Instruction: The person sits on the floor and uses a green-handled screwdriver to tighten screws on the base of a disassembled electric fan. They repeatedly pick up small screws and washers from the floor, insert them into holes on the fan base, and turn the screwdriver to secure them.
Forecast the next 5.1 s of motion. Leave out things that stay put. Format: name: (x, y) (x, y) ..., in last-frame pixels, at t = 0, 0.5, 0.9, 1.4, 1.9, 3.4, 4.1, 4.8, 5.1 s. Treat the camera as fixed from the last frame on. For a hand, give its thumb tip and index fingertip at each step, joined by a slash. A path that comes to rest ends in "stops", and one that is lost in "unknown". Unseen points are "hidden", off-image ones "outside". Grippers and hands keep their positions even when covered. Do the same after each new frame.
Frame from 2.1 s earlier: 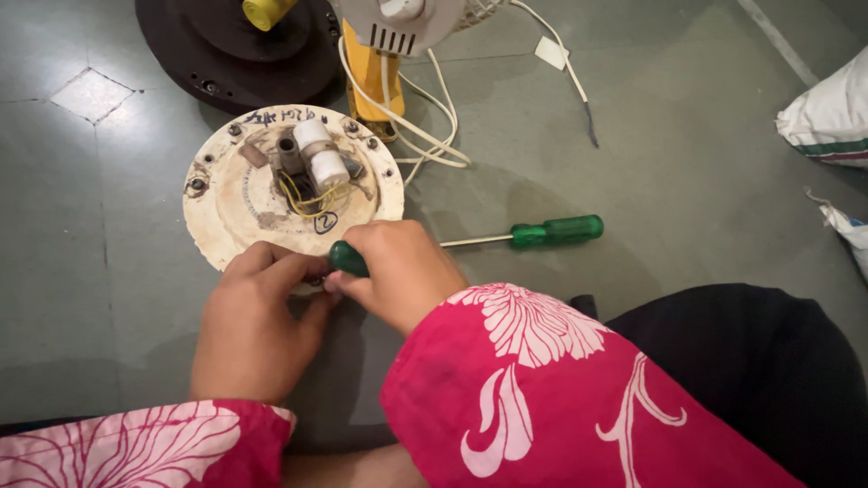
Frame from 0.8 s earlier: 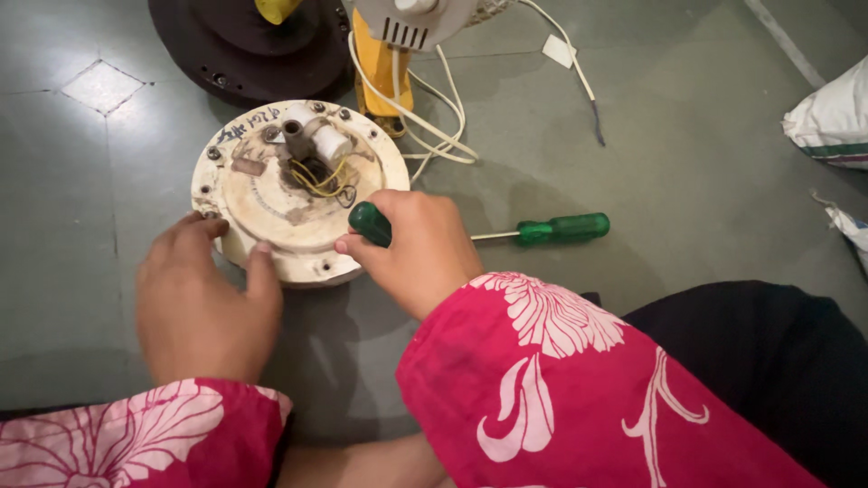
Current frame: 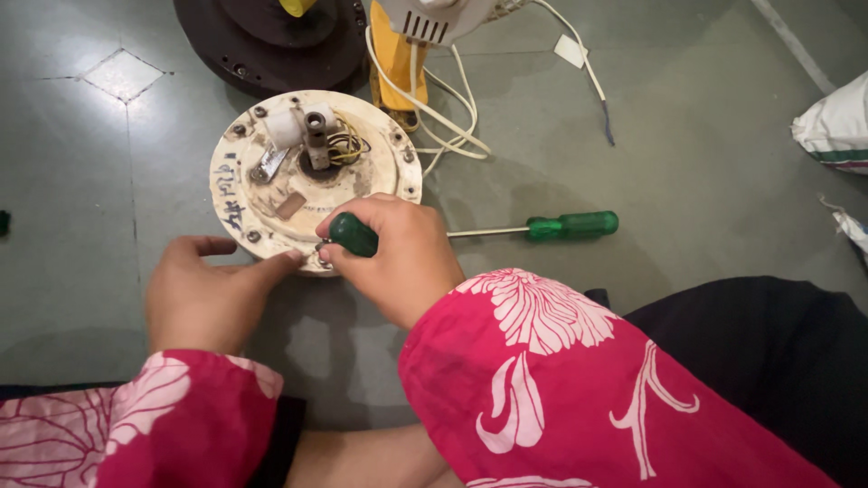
green-handled flat screwdriver: (353, 235) (346, 256) (337, 263) (351, 250) (352, 249) (417, 172) (413, 160) (411, 159) (397, 160)
small dark metal screw: (321, 245) hidden hidden hidden hidden (344, 250) stops
left hand: (291, 259)/(222, 252) (322, 272)/(310, 239) (313, 273)/(311, 241) (322, 274)/(317, 242) (325, 275)/(323, 244) (343, 262)/(331, 243) (342, 258)/(329, 244) (344, 260)/(329, 238) (339, 256)/(323, 239)
right hand: (324, 252)/(326, 228) (336, 269)/(335, 251) (340, 280)/(331, 253) (342, 268)/(342, 245) (343, 267)/(343, 244) (440, 101)/(430, 94) (440, 97)/(444, 81) (428, 101)/(435, 82) (397, 113)/(412, 90)

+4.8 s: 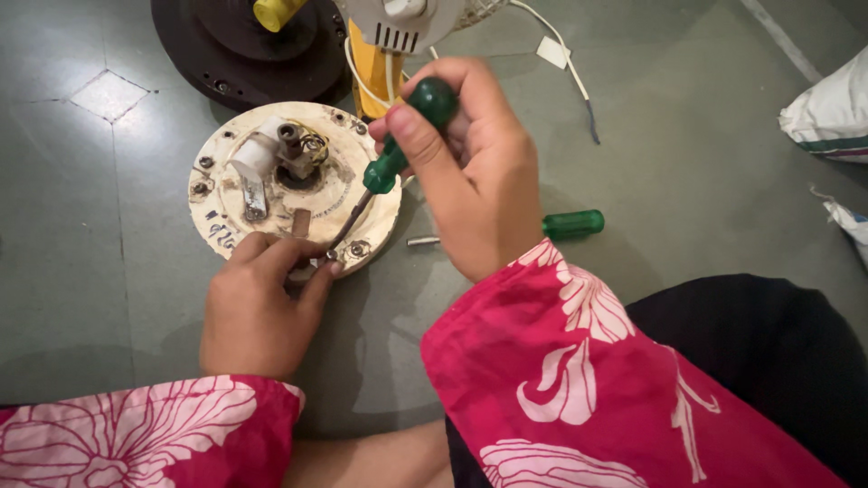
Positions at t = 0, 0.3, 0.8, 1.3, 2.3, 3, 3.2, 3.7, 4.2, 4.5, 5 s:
green-handled flat screwdriver: (387, 167) (373, 169) (364, 181) (344, 169) (348, 169) (340, 176) (309, 168) (341, 186) (327, 183) (339, 184) (347, 183)
right hand: (399, 111)/(406, 93) (369, 124)/(384, 101) (355, 138)/(377, 105) (311, 185)/(307, 98) (277, 183)/(288, 88) (265, 178)/(353, 148) (288, 206)/(269, 115) (287, 164)/(364, 104) (277, 182)/(338, 132) (314, 153)/(299, 79) (302, 171)/(342, 121)

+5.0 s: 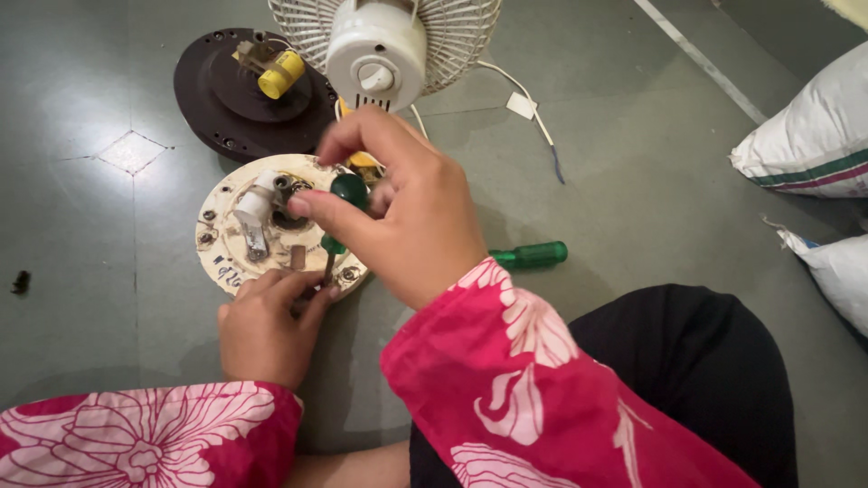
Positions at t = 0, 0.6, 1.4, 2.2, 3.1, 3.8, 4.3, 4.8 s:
green-handled flat screwdriver: (340, 217) (333, 213) (340, 209) (328, 230) (334, 231) stops
right hand: (306, 208)/(337, 170) (291, 218)/(337, 147) (368, 201)/(322, 163) (309, 225)/(331, 184) (313, 222)/(308, 188) (291, 217)/(331, 189) (325, 236)/(368, 198) (309, 225)/(352, 184)

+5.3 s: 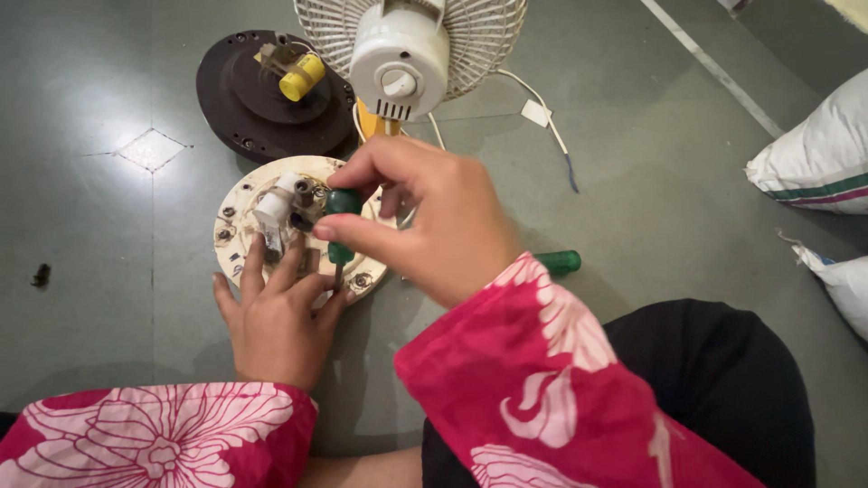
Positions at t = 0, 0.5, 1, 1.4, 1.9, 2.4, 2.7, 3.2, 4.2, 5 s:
cream round fan motor base: (306, 235) (305, 233) (308, 235) (305, 231) (305, 229) (307, 229) (313, 229) (294, 233) (377, 221) (377, 221)
green-handled flat screwdriver: (342, 230) (359, 229) (336, 235) (339, 234) (324, 227) (338, 225) (346, 226) (323, 223) (50, 125) (110, 259)
left hand: (345, 296)/(330, 286) (342, 296)/(330, 284) (344, 297)/(325, 283) (346, 297)/(328, 280) (343, 294)/(326, 271) (343, 293)/(333, 268) (342, 291)/(335, 274) (340, 287)/(318, 273) outside (23, 282)/(16, 277)
right hand: (329, 227)/(338, 178) (351, 217)/(335, 160) (311, 242)/(296, 193) (329, 243)/(324, 194) (296, 246)/(333, 209) (309, 239)/(346, 213) (315, 234)/(356, 218) (295, 238)/(315, 181) (16, 162)/(38, 167) (105, 262)/(103, 253)

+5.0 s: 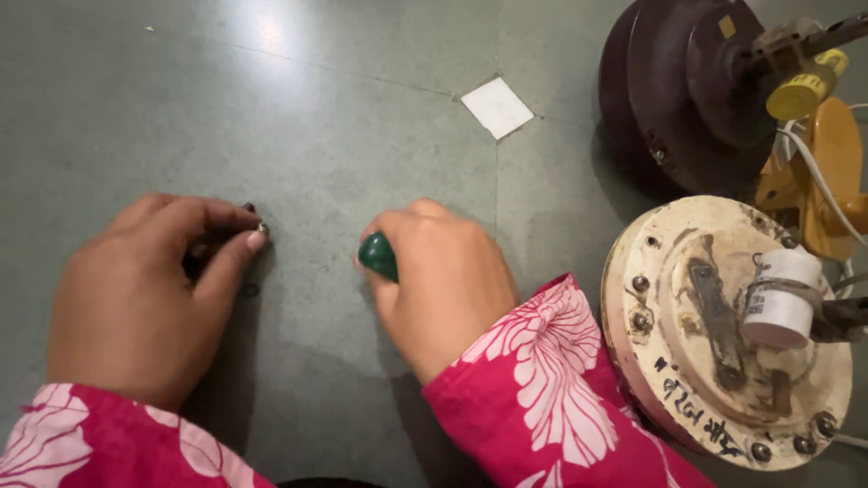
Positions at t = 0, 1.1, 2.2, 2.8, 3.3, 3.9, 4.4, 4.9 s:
cream round fan motor base: (727, 332) (727, 332) (649, 310) (604, 296) (598, 296) (643, 316) (637, 309) (644, 312)
green-handled flat screwdriver: (380, 258) (443, 243) outside (758, 367) (749, 372) (750, 355) (738, 375) (749, 391)
small dark metal screw: hidden (336, 248) outside (745, 398) (737, 405) (733, 385) (729, 416) (752, 430)
left hand: (250, 240)/(238, 226) (280, 269)/(271, 220) (701, 431)/(694, 392) (600, 413)/(591, 373) (568, 384)/(555, 358) (690, 428)/(701, 394) (677, 426)/(692, 390) (687, 429)/(699, 395)
right hand: (372, 260)/(374, 248) (373, 265)/(369, 239) (865, 414)/(823, 373) (718, 380)/(702, 363) (708, 388)/(700, 371) (710, 367)/(704, 355) (701, 388)/(701, 371) (722, 403)/(722, 388)

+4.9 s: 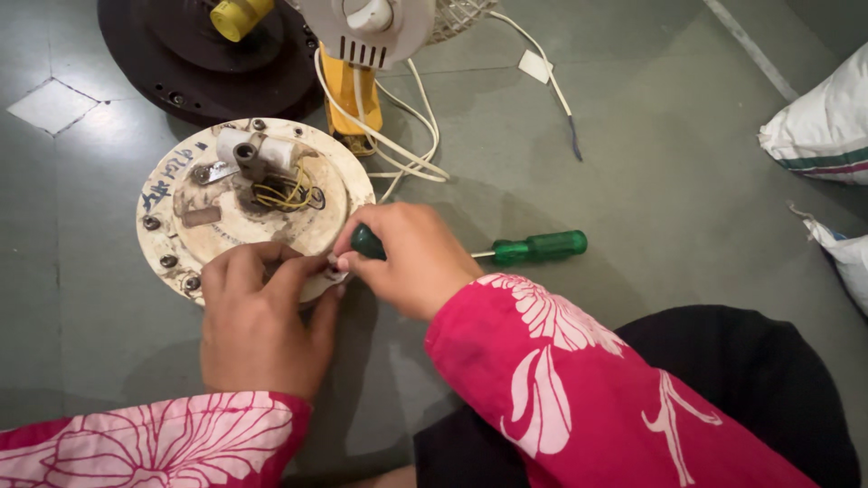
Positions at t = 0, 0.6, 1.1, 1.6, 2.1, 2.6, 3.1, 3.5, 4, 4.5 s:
green-handled flat screwdriver: (368, 243) (372, 236) (370, 244) (388, 228) (397, 214) (393, 224) (384, 237) stops
left hand: (334, 293)/(321, 261) (334, 287)/(319, 258) (337, 284)/(329, 256) (332, 277)/(326, 264) (330, 274)/(316, 256) (322, 263)/(302, 253) (315, 258)/(299, 250) (307, 272)/(296, 261) (304, 283)/(295, 268) (322, 292)/(317, 274)
right hand: (342, 260)/(346, 249) (341, 257)/(349, 246) (339, 269)/(352, 253) (360, 245)/(363, 240) (369, 226)/(365, 214) (378, 239)/(372, 215) (359, 251)/(359, 230) (362, 255)/(358, 218) (369, 264)/(363, 207) (373, 248)/(368, 202)

